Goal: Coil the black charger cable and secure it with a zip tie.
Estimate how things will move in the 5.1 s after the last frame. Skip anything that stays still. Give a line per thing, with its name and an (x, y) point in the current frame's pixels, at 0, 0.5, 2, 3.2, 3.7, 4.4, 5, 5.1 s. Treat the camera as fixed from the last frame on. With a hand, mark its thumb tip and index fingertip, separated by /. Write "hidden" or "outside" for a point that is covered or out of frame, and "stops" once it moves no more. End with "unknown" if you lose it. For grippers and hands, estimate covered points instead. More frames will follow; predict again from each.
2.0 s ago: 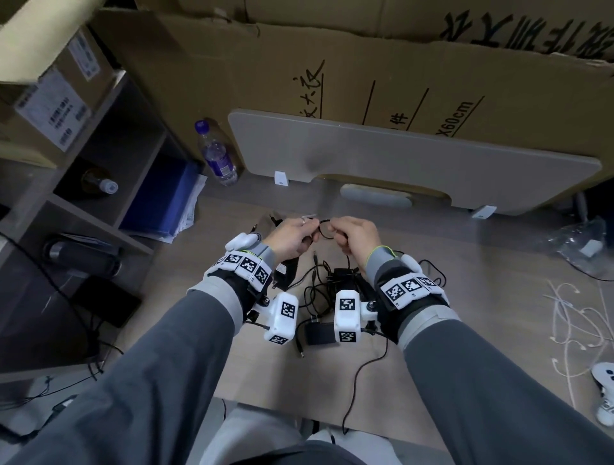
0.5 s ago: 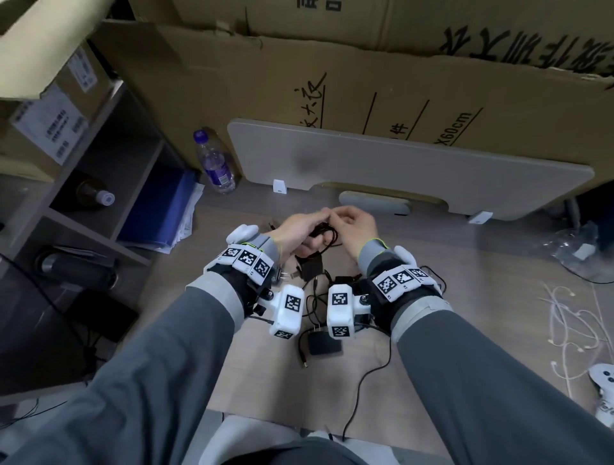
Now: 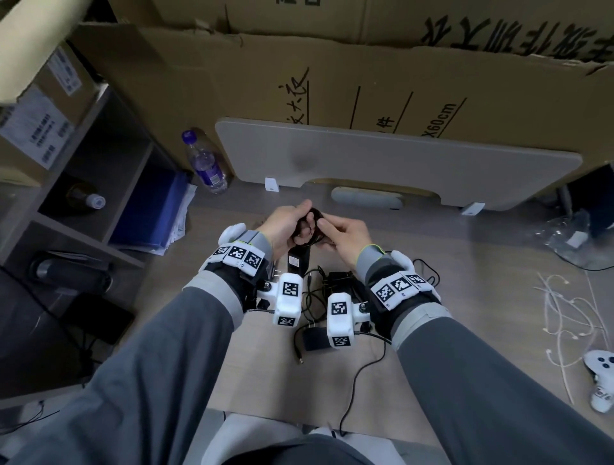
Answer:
black charger with cable: (301, 249) (308, 242) (327, 239) (346, 257) (430, 274) (513, 307) (506, 288) (480, 282)
white zip tie: hidden hidden hidden hidden hidden hidden (505, 241) (485, 240)
left hand: (308, 200)/(308, 218) (316, 190)/(320, 210) (325, 202)/(328, 212) (365, 223)/(364, 229) (471, 269)/(457, 272) (532, 289)/(529, 300) (520, 267)/(522, 274) (491, 259)/(495, 269)
right hand: (321, 224)/(314, 216) (321, 221)/(316, 213) (334, 214)/(325, 208) (372, 214)/(370, 226) (471, 259)/(464, 258) (561, 325)/(558, 328) (518, 281)/(518, 279) (496, 274)/(501, 275)

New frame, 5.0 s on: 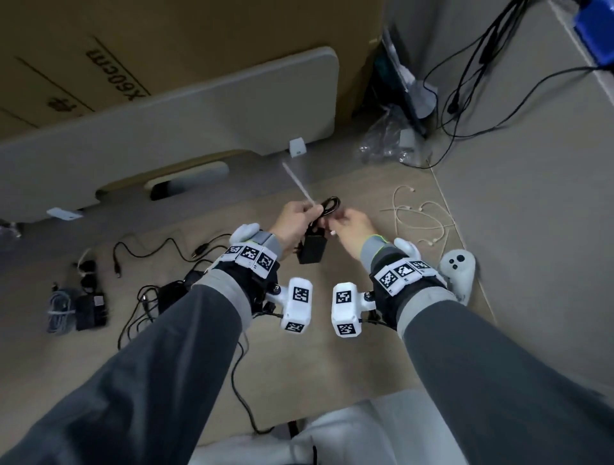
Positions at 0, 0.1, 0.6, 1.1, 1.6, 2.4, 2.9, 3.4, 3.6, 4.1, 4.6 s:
black charger with cable: (313, 241) (277, 249) (134, 308) (95, 312) (101, 316) (88, 324) (87, 304) (82, 319) (71, 331) (68, 332) (58, 328)
white zip tie: (300, 185) (270, 197) (105, 256) (98, 279) (97, 283) (103, 302) (95, 285) (76, 291) (69, 285) (79, 283) (68, 287)
left hand: (319, 211)/(324, 217) (285, 215)/(287, 228) (141, 266)/(149, 273) (104, 295)/(118, 293) (112, 293)/(123, 303) (103, 297)/(108, 311) (93, 284)/(110, 289) (83, 296)/(99, 292) (69, 285)/(85, 287) (69, 270)/(92, 278) (53, 279)/(66, 275)
right hand: (330, 223)/(327, 222) (298, 229)/(301, 229) (131, 273)/(133, 281) (100, 275)/(101, 276) (102, 274)/(90, 277) (98, 279)/(102, 279) (88, 269)/(105, 279) (77, 299)/(65, 313) (76, 289)/(59, 306) (89, 285)/(74, 304) (85, 291)/(71, 310)

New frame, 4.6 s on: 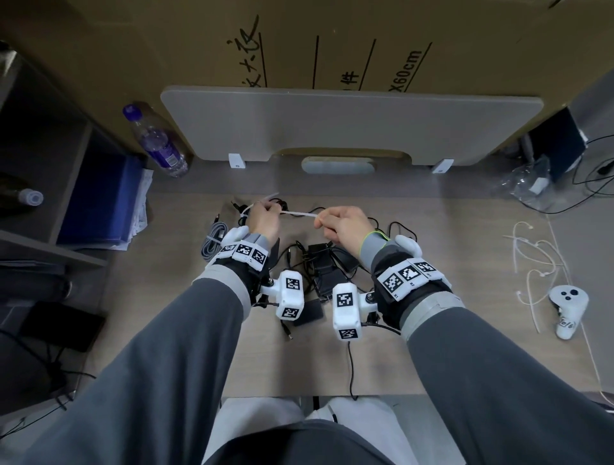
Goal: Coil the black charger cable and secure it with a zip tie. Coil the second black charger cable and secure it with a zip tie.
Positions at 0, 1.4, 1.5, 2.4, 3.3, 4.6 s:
black charger with cable: (273, 244) (268, 211) stops
white zip tie: (297, 214) (287, 205) stops
black charger with cable: (320, 253) (340, 225) (342, 221) (314, 193) (290, 171) (308, 183)
left hand: (273, 205)/(276, 206) (334, 239)/(333, 227) (338, 226)/(339, 214) (300, 176)/(310, 183) (305, 164)/(317, 176) (313, 163)/(326, 201)
right hand: (323, 219)/(317, 230) (335, 225)/(340, 211) (339, 222)/(341, 206) (317, 223)/(320, 243) (319, 199)/(309, 195) (321, 204)/(315, 213)

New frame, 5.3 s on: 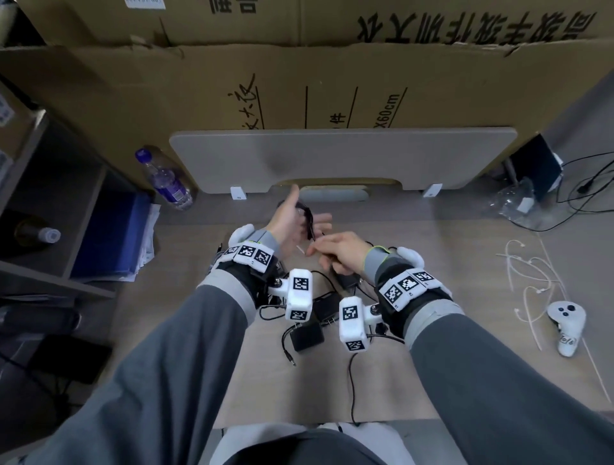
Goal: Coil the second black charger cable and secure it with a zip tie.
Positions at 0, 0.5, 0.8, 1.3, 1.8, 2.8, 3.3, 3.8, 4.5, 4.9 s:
black charger with cable: (305, 219) (314, 243) (316, 251) (314, 265) (326, 243) (350, 259) (383, 262) (459, 282) (458, 282) (454, 275)
white zip tie: hidden hidden hidden hidden hidden hidden hidden (544, 253) (503, 255) (499, 233)
left hand: (297, 186)/(321, 217) (317, 220)/(321, 238) (312, 212)/(315, 241) (305, 224)/(303, 238) (318, 224)/(317, 232) (342, 211)/(342, 226) (399, 230)/(402, 238) (484, 264)/(482, 266) (472, 259)/(472, 268) (466, 248)/(471, 256)
right hand: (316, 243)/(310, 254) (322, 230)/(326, 232) (318, 234)/(315, 232) (315, 237)/(315, 251) (333, 220)/(332, 231) (340, 239)/(343, 234) (407, 223)/(407, 220) (485, 254)/(482, 257) (508, 285)/(504, 287) (490, 265)/(488, 262)

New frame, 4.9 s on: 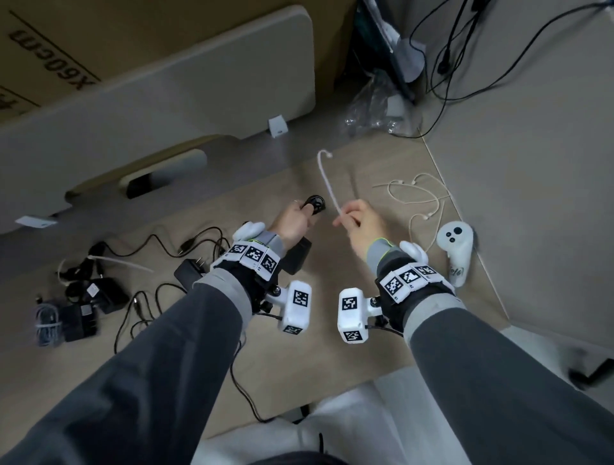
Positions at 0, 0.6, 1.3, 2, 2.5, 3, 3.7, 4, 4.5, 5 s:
black charger with cable: (298, 249) (167, 310) (45, 364) (49, 372) (47, 368) (46, 366) (41, 376) (51, 371) (33, 394) (60, 385)
white zip tie: (327, 182) (161, 245) (73, 321) (84, 325) (71, 322) (66, 321) (60, 332) (71, 326) (77, 350) (65, 313)
left hand: (310, 206)/(313, 218) (188, 248)/(190, 265) (56, 286)/(71, 294) (88, 290)/(72, 308) (81, 284)/(71, 302) (76, 286)/(65, 303) (71, 299)/(72, 312) (66, 296)/(75, 305) (95, 312)/(83, 324) (114, 315)/(98, 323)
right hand: (345, 216)/(339, 216) (208, 258)/(208, 271) (138, 303)/(151, 312) (106, 245)/(141, 261) (94, 280)/(104, 277) (97, 285)/(99, 282) (92, 286)/(76, 288) (110, 292)/(101, 279) (87, 295)/(82, 303) (58, 267)/(58, 274)

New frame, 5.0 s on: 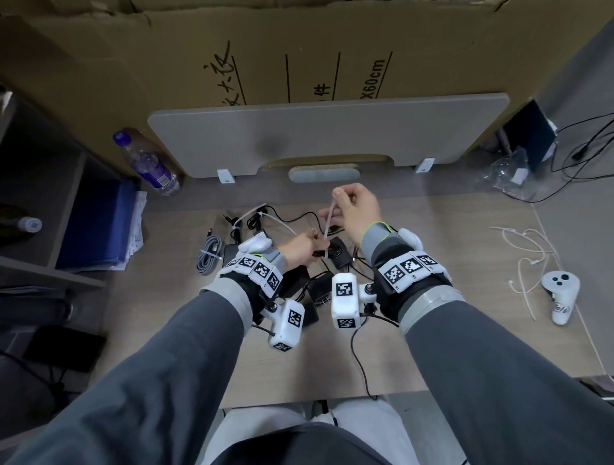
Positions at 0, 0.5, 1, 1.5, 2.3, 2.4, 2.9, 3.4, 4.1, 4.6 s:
black charger with cable: (296, 275) (291, 271) (291, 263) (295, 247) stops
white zip tie: (328, 222) (324, 233) (319, 231) (312, 225) (310, 202) (310, 202) (310, 202) (310, 202) (310, 202) hidden
black charger with cable: (340, 254) (340, 254) (340, 254) (340, 254) (321, 233) (325, 230) (320, 233) (294, 191) (297, 192) (286, 207)
left hand: (327, 244)/(323, 244) (314, 238)/(313, 249) (306, 235)/(304, 244) (295, 226)/(297, 225) (322, 219)/(314, 234) (329, 218)/(320, 227) (316, 205)/(329, 215) (302, 203)/(307, 213) (285, 181)/(308, 202) (279, 167)/(307, 208)
right hand: (336, 191)/(334, 195) (332, 195)/(330, 201) (342, 203)/(339, 207) (345, 234)/(349, 230) (318, 238)/(324, 242) (319, 234)/(324, 232) (326, 206)/(316, 213) (341, 243)/(352, 265) (305, 238)/(312, 264) (296, 225)/(291, 240)

